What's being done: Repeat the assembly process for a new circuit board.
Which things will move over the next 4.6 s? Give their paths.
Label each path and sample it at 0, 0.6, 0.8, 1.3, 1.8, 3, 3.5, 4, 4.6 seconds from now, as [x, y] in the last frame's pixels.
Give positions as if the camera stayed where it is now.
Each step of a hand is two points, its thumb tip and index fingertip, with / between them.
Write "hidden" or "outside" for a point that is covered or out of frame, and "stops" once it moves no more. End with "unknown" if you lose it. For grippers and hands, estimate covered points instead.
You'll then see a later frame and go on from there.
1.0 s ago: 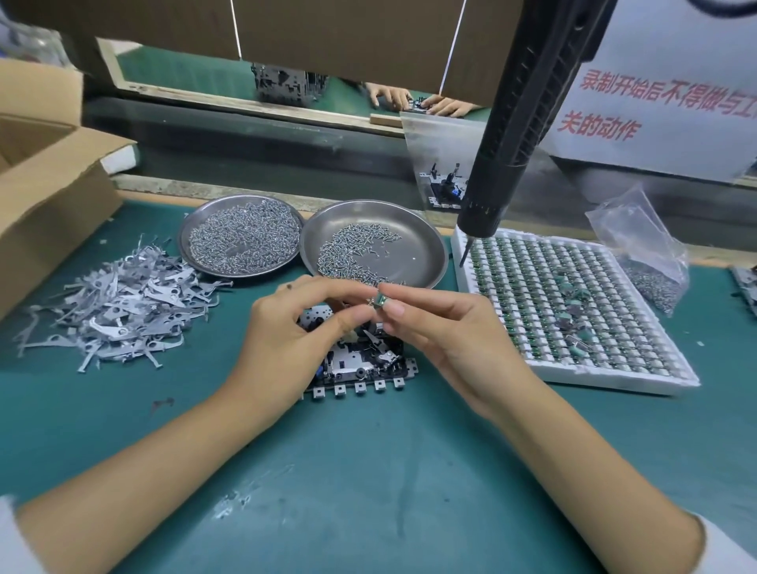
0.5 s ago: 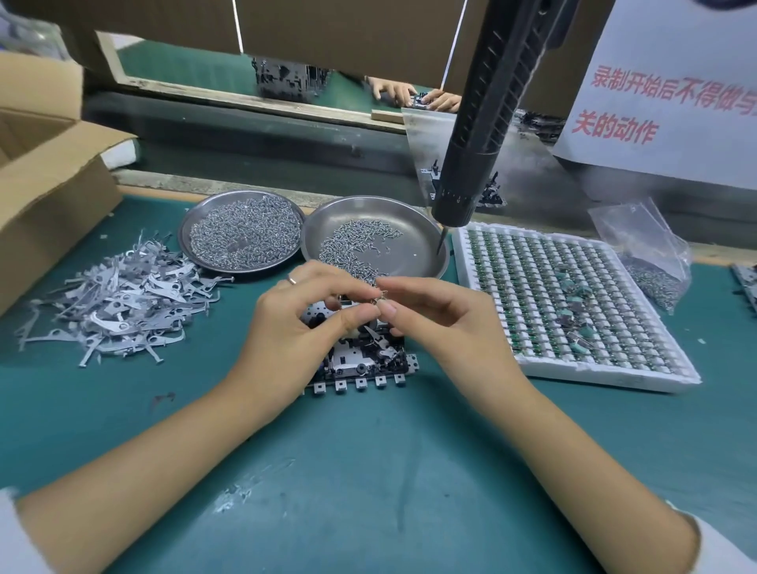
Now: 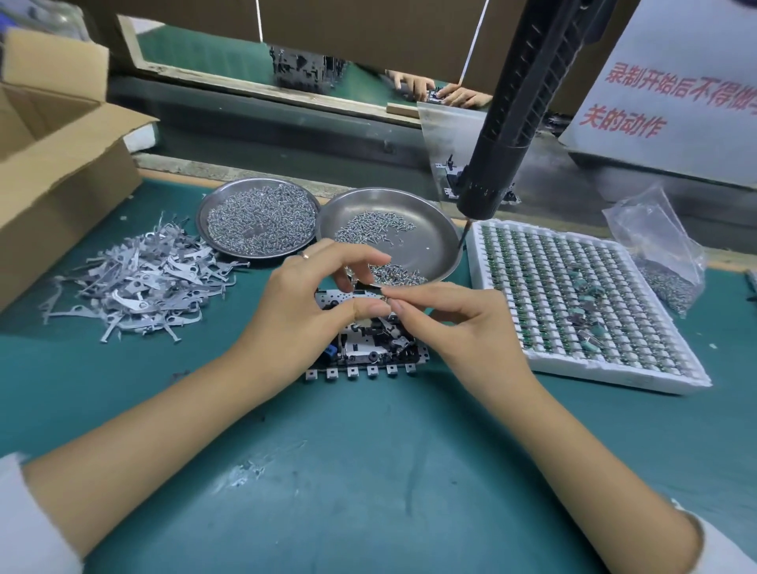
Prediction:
small green and silver component: [387, 302] [361, 343] [358, 349] [353, 352] [363, 346] stops
black electric screwdriver: [528, 77] [528, 77] [528, 77] [528, 77] [528, 77] [486, 121] [476, 136] [478, 144] [493, 151]
left hand: [393, 304]/[392, 257] [343, 287]/[360, 288] [343, 287]/[355, 291] [358, 364]/[370, 323] [367, 360]/[370, 336] [363, 361]/[365, 340] [362, 362]/[366, 342] [363, 362]/[361, 338] [363, 361]/[370, 338]
right hand: [390, 306]/[382, 287] [363, 351]/[356, 340] [359, 353]/[353, 346] [365, 357]/[356, 342] [394, 321]/[378, 307] [387, 172]/[420, 172] [382, 179]/[416, 175] [380, 187]/[414, 183] [405, 183]/[435, 178]

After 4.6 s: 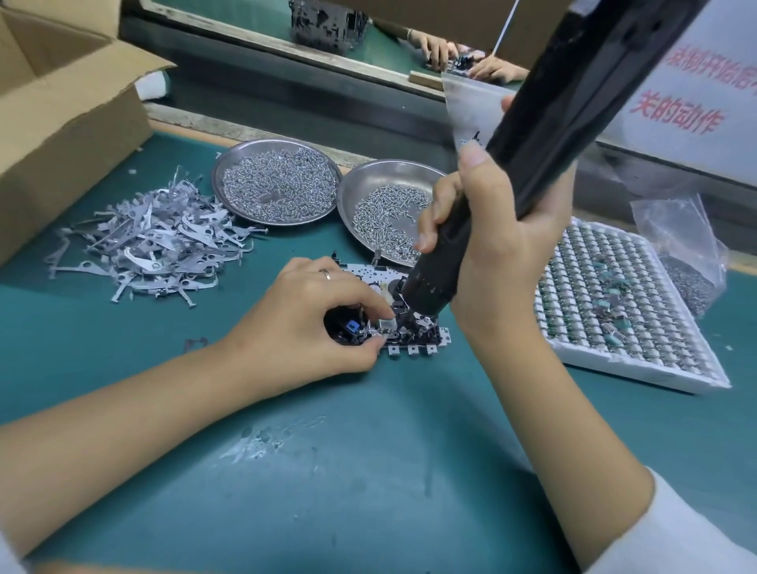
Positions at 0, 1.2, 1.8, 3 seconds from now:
black and silver mechanism board: [390, 310] [390, 310] [373, 315] outside
black electric screwdriver: [550, 124] [601, 107] stops
left hand: [387, 340]/[394, 317] [386, 332]/[353, 328] [361, 291]/[360, 282] [381, 290]/[379, 280]
right hand: [457, 152]/[488, 149] [415, 283]/[402, 274] [370, 307]/[369, 283] [712, 459]/[701, 419]

